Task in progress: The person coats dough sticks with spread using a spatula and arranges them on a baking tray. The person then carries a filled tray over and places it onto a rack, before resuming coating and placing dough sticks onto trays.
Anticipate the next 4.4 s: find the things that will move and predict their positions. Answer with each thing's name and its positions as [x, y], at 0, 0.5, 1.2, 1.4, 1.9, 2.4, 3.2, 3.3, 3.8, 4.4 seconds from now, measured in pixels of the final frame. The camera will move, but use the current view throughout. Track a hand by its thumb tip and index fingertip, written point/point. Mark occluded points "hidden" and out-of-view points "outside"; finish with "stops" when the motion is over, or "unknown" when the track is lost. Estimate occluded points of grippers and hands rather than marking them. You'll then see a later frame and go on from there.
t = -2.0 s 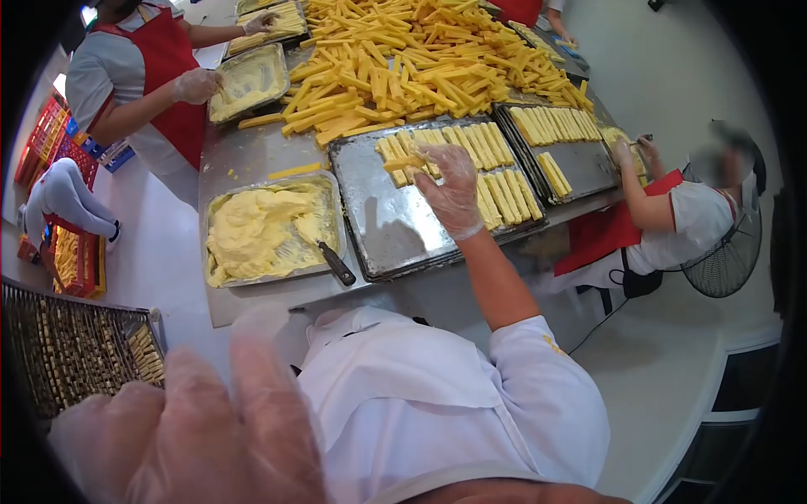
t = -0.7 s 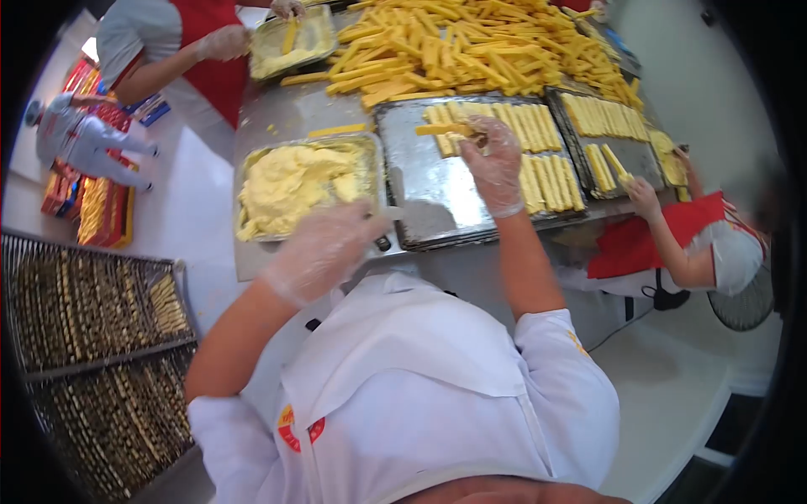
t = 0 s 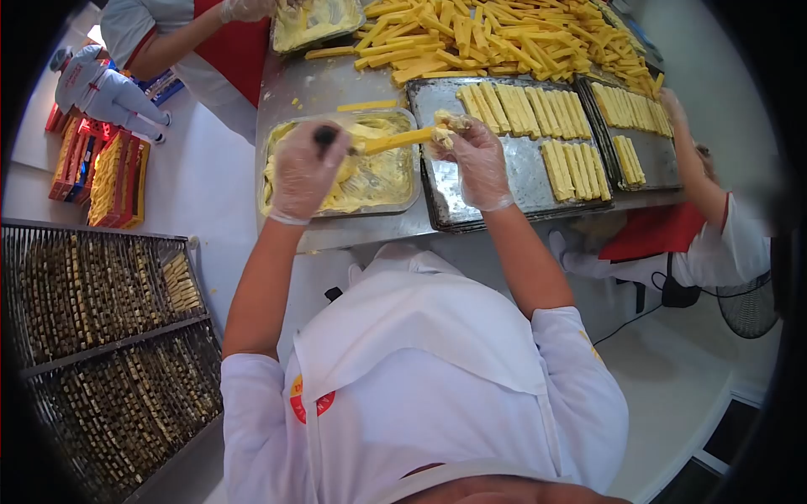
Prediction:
black-handled spatula: [335, 136] [316, 158] [320, 149] [333, 140] [326, 153] [310, 149] [316, 146] [314, 134] [295, 154] [308, 158]
yellow dough stick: [398, 140] [370, 163] [374, 159] [369, 158] [356, 160] [355, 157] [345, 161] [339, 161] [457, 131] [539, 169]
left hand: [349, 140]/[340, 132] [319, 154]/[311, 149] [312, 138]/[304, 135] [323, 130]/[315, 125] [332, 153]/[324, 150] [309, 139]/[302, 136] [315, 139]/[307, 135] [300, 126]/[293, 122] [281, 144]/[276, 140] [293, 149]/[286, 143]
right hand: [443, 133]/[439, 118] [401, 156]/[403, 144] [401, 162]/[396, 134] [394, 161]/[390, 144] [389, 161]/[373, 123] [390, 158]/[393, 107] [375, 155]/[368, 121] [375, 155]/[369, 109] [494, 148]/[497, 133] [548, 193]/[558, 185]

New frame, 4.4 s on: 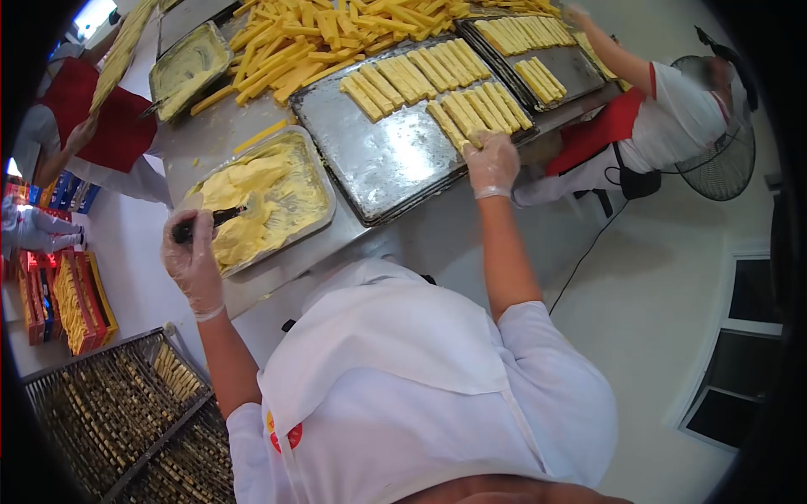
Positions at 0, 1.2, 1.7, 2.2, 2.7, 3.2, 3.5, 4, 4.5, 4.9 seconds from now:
black-handled spatula: [222, 217] [188, 253] [192, 253] [198, 253] [199, 256] [199, 255] [198, 250] [195, 234] [210, 223] [212, 210]
yellow dough stick: hidden hidden hidden hidden hidden hidden hidden hidden [205, 86] [271, 191]
left hand: [203, 215]/[196, 213] [199, 242]/[186, 241] [196, 237]/[183, 237] [187, 251]/[174, 250] [186, 257]/[178, 254] [185, 260]/[174, 256] [186, 257]/[174, 252] [191, 236]/[181, 230] [217, 219]/[210, 218] [213, 207]/[205, 206]
right hand: [467, 147]/[475, 134] [294, 324]/[245, 289] [292, 326]/[246, 293] [278, 378]/[228, 348] [346, 172]/[334, 149] [338, 29]/[370, 6] [308, 45]/[324, 21] [255, 82]/[257, 70] [232, 86]/[223, 78] [299, 181]/[292, 168]

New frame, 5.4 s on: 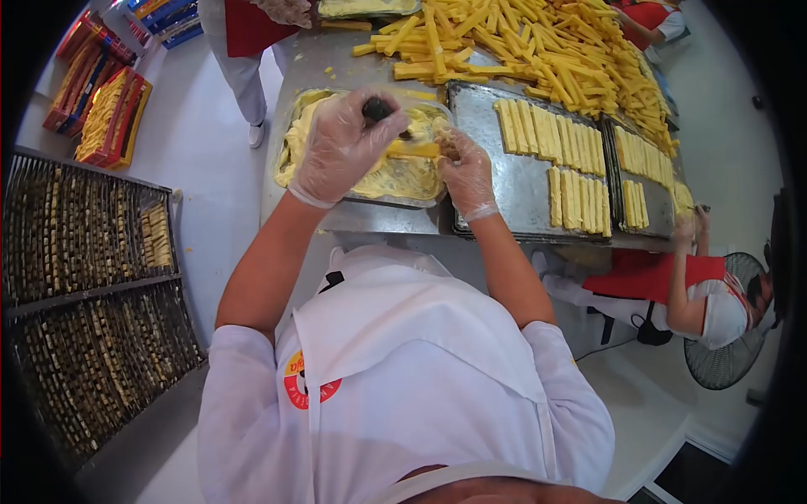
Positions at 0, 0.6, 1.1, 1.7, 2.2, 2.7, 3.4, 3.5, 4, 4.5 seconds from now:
black-handled spatula: [393, 123] [356, 119] [336, 121] [339, 111] [354, 116] [335, 118] [344, 131] [348, 135] [323, 113] [325, 138]
yellow dough stick: [414, 149] [395, 142] [392, 145] [395, 145] [395, 145] [394, 146] [523, 160] [547, 183] [554, 196] [554, 196]
left hand: [402, 118]/[392, 112] [367, 119]/[359, 112] [340, 105]/[332, 104] [349, 107]/[340, 104] [363, 116]/[354, 111] [337, 102]/[330, 100] [334, 116]/[329, 114] [338, 119]/[332, 115] [311, 102]/[302, 98] [332, 140]/[328, 132]
right hand: [442, 161]/[441, 130] [427, 143]/[425, 133] [426, 149]/[429, 134] [426, 153]/[433, 123] [425, 156]/[424, 134] [425, 157]/[444, 110] [533, 191]/[545, 183] [555, 211]/[564, 207] [551, 159]/[563, 147] [435, 69]/[437, 54]

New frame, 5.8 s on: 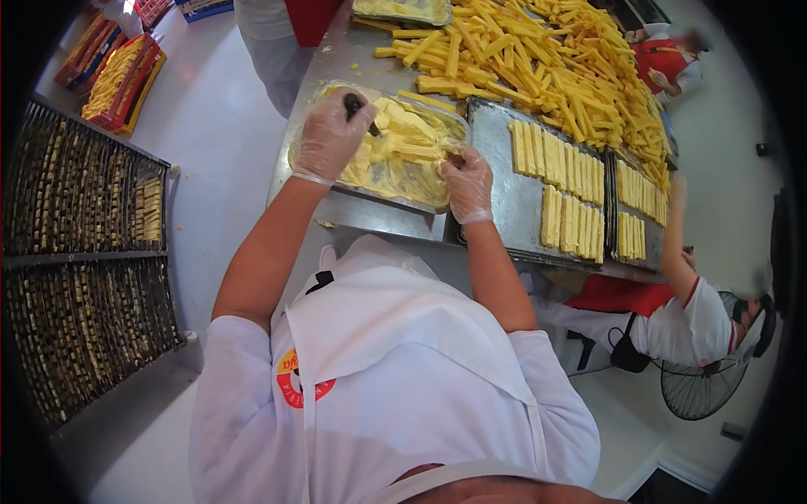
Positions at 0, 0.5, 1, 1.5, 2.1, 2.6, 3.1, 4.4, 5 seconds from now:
black-handled spatula: [368, 122] [370, 118] [382, 115] [369, 119] [382, 127] [371, 105] [313, 109] [407, 117] [382, 120]
yellow dough stick: [417, 151] [416, 151] [409, 149] [414, 149] [548, 216] [548, 208] hidden [531, 207] [531, 207]
yellow dough stick: hidden hidden hidden hidden hidden hidden [442, 86] [406, 149] [408, 147]
left hand: [372, 110]/[360, 107] [379, 102]/[369, 98] [387, 118]/[381, 110] [374, 104]/[365, 102] [378, 108]/[373, 105] [363, 89]/[357, 84] [305, 104]/[296, 95] [397, 97]/[390, 91] [382, 103]/[373, 101]
right hand: [440, 163]/[442, 148] [442, 161]/[446, 138] [440, 162]/[442, 149] [444, 161]/[464, 123] [544, 242]/[551, 239] [556, 225]/[567, 217] [471, 75]/[465, 71] [435, 158]/[438, 148] [437, 157]/[441, 150]

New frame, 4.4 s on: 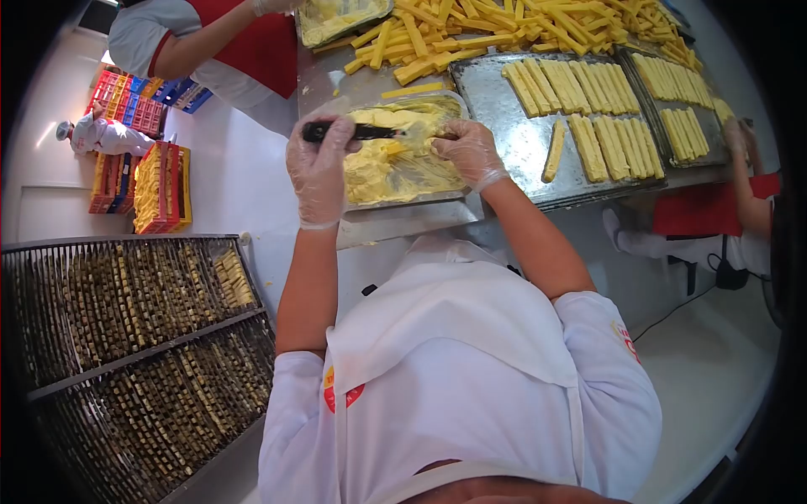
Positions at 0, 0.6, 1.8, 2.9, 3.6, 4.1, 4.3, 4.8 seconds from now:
black-handled spatula: [366, 131] [356, 140] [355, 138] [343, 146] [352, 148] [350, 161] stops
yellow dough stick: [407, 147] [407, 146] [405, 147] [507, 128] [577, 152] stops
left hand: [344, 121]/[338, 118] [347, 127]/[340, 128] [364, 130]/[354, 127] [325, 134]/[321, 130] [331, 138]/[326, 133] [330, 152]/[323, 146] stops
right hand: [433, 144]/[434, 133] [432, 144]/[436, 134] [436, 144]/[431, 111] [524, 156]/[531, 144] [590, 177]/[593, 172] [603, 154]/[602, 151] [599, 155]/[601, 154] [610, 149]/[612, 148]

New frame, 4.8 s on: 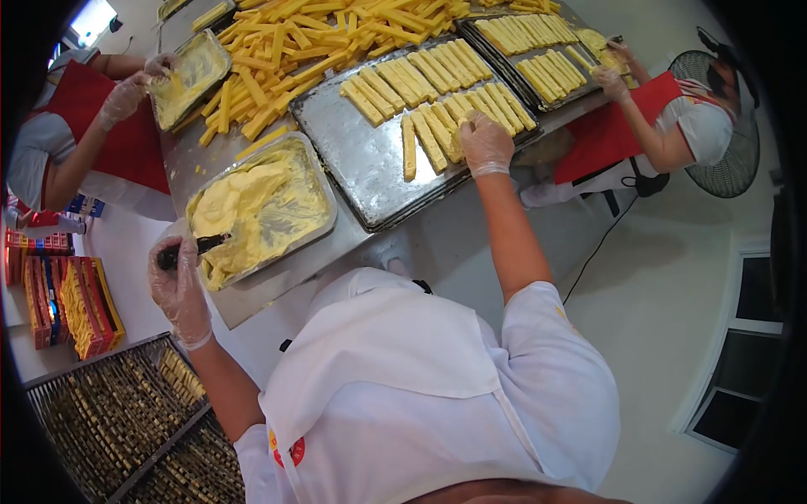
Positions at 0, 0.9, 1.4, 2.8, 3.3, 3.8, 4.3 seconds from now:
black-handled spatula: [207, 243] [206, 243] [181, 251] [211, 215] [207, 212] [215, 201] [209, 206]
left hand: [187, 244]/[181, 239] [187, 243]/[181, 238] [166, 255]/[158, 253] [221, 212]/[207, 209] [212, 206]/[202, 206] [222, 196]/[209, 195] [214, 202]/[204, 202]
right hand: [465, 125]/[468, 123] [414, 164]/[418, 153] [293, 120]/[296, 107] [297, 188]/[290, 185] [287, 182]/[287, 184] [290, 190]/[275, 165] [294, 187]/[287, 171]

